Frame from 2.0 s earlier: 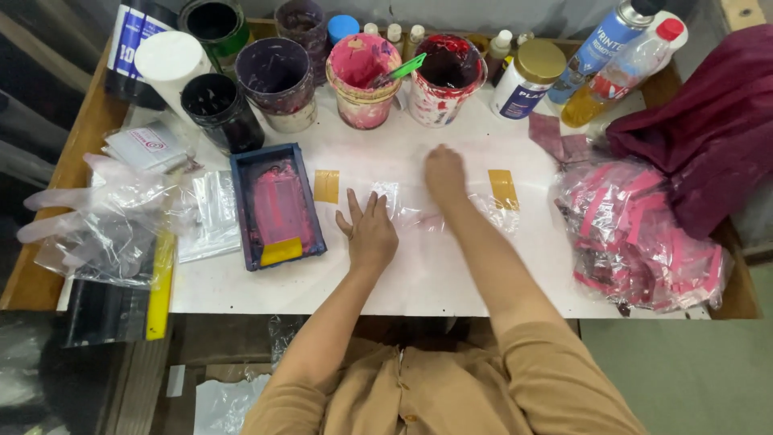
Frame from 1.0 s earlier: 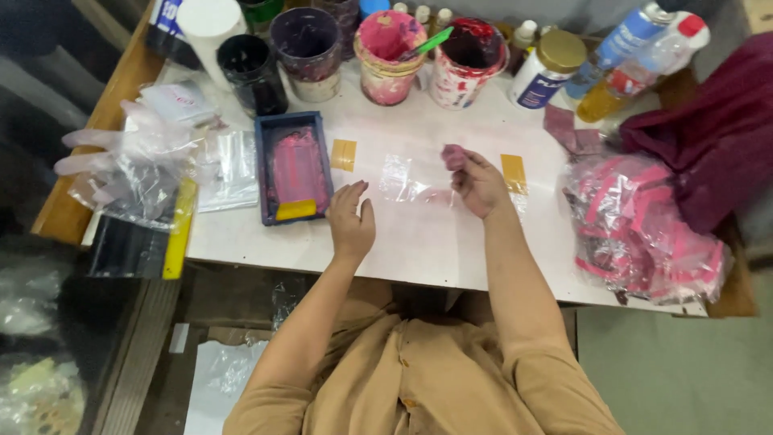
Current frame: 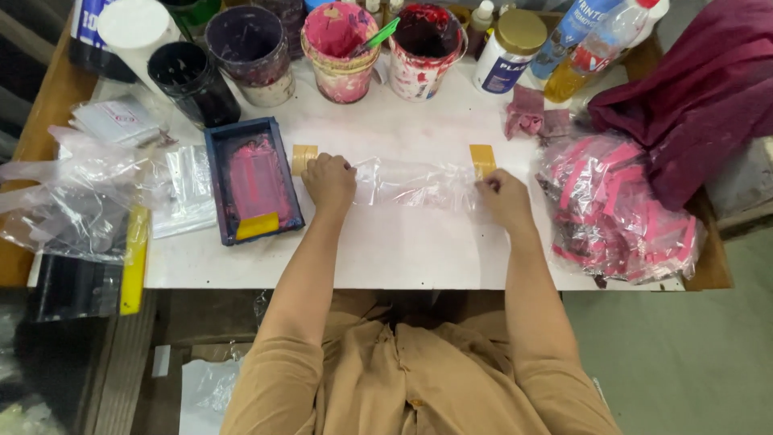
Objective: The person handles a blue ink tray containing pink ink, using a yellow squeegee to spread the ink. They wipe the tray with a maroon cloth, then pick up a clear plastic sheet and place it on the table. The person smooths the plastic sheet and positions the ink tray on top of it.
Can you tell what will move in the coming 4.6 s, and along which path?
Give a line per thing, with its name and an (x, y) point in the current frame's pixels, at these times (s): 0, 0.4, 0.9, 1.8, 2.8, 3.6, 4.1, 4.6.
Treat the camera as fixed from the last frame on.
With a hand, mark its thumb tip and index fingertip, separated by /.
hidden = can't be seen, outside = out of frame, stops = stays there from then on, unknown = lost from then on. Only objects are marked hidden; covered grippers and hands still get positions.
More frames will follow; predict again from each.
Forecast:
clear plastic sheet: (417, 185) (419, 176) (395, 162) (398, 157) (395, 163) (394, 165) (402, 173) (401, 165)
left hand: (352, 171)/(346, 170) (354, 177)/(348, 174) (330, 156)/(308, 137) (314, 154)/(298, 130) (316, 154)/(308, 123) (401, 209)/(387, 182) (382, 175)/(379, 160) (393, 189)/(367, 156)
right hand: (477, 185)/(482, 182) (499, 171)/(508, 149) (463, 155)/(478, 125) (465, 159)/(475, 137) (465, 155)/(470, 162) (467, 176)/(485, 145) (460, 156)/(461, 145) (427, 182)/(450, 155)

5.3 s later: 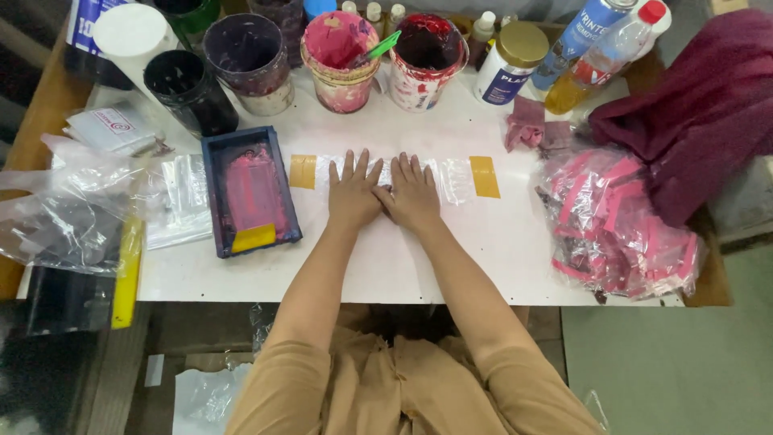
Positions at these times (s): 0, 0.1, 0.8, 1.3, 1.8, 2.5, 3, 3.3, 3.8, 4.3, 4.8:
clear plastic sheet: (393, 176) (392, 177) (395, 184) (387, 185) (387, 188) (388, 187) (382, 190) (380, 192) (362, 193) stops
blue ink tray with yellow squeegee: (250, 191) (250, 191) (250, 191) (250, 191) (250, 191) (250, 191) (250, 191) (250, 191) (250, 191) (246, 191) (274, 176)
left hand: (386, 186)/(381, 163) (387, 186)/(380, 162) (377, 182)/(354, 156) (383, 211)/(351, 178) (377, 208)/(337, 178) (379, 210)/(336, 180) (379, 213)/(344, 185) (378, 212)/(338, 180) (219, 202)/(191, 190) (223, 232)/(222, 228) (259, 229)/(258, 220)
right hand: (374, 187)/(394, 162) (381, 187)/(402, 162) (429, 190)/(462, 166) (437, 187)/(465, 162) (449, 187)/(482, 161) (434, 206)/(470, 169) (431, 215)/(454, 177) (448, 193)/(482, 160) (387, 179)/(399, 150) (292, 217)/(295, 201) (329, 218)/(328, 191)

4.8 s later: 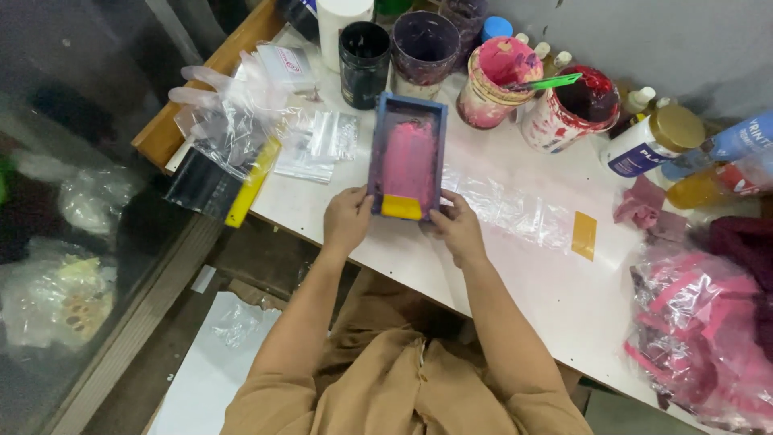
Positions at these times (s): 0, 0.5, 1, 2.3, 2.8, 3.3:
blue ink tray with yellow squeegee: (407, 157) (499, 182) (544, 209) (465, 178) stops
left hand: (372, 196)/(370, 189) (415, 196)/(414, 190) (487, 258)/(488, 236) (407, 220)/(411, 205) stops
right hand: (431, 213)/(438, 190) (516, 245)/(527, 226) (550, 270)/(563, 252) (467, 244)/(481, 221) stops

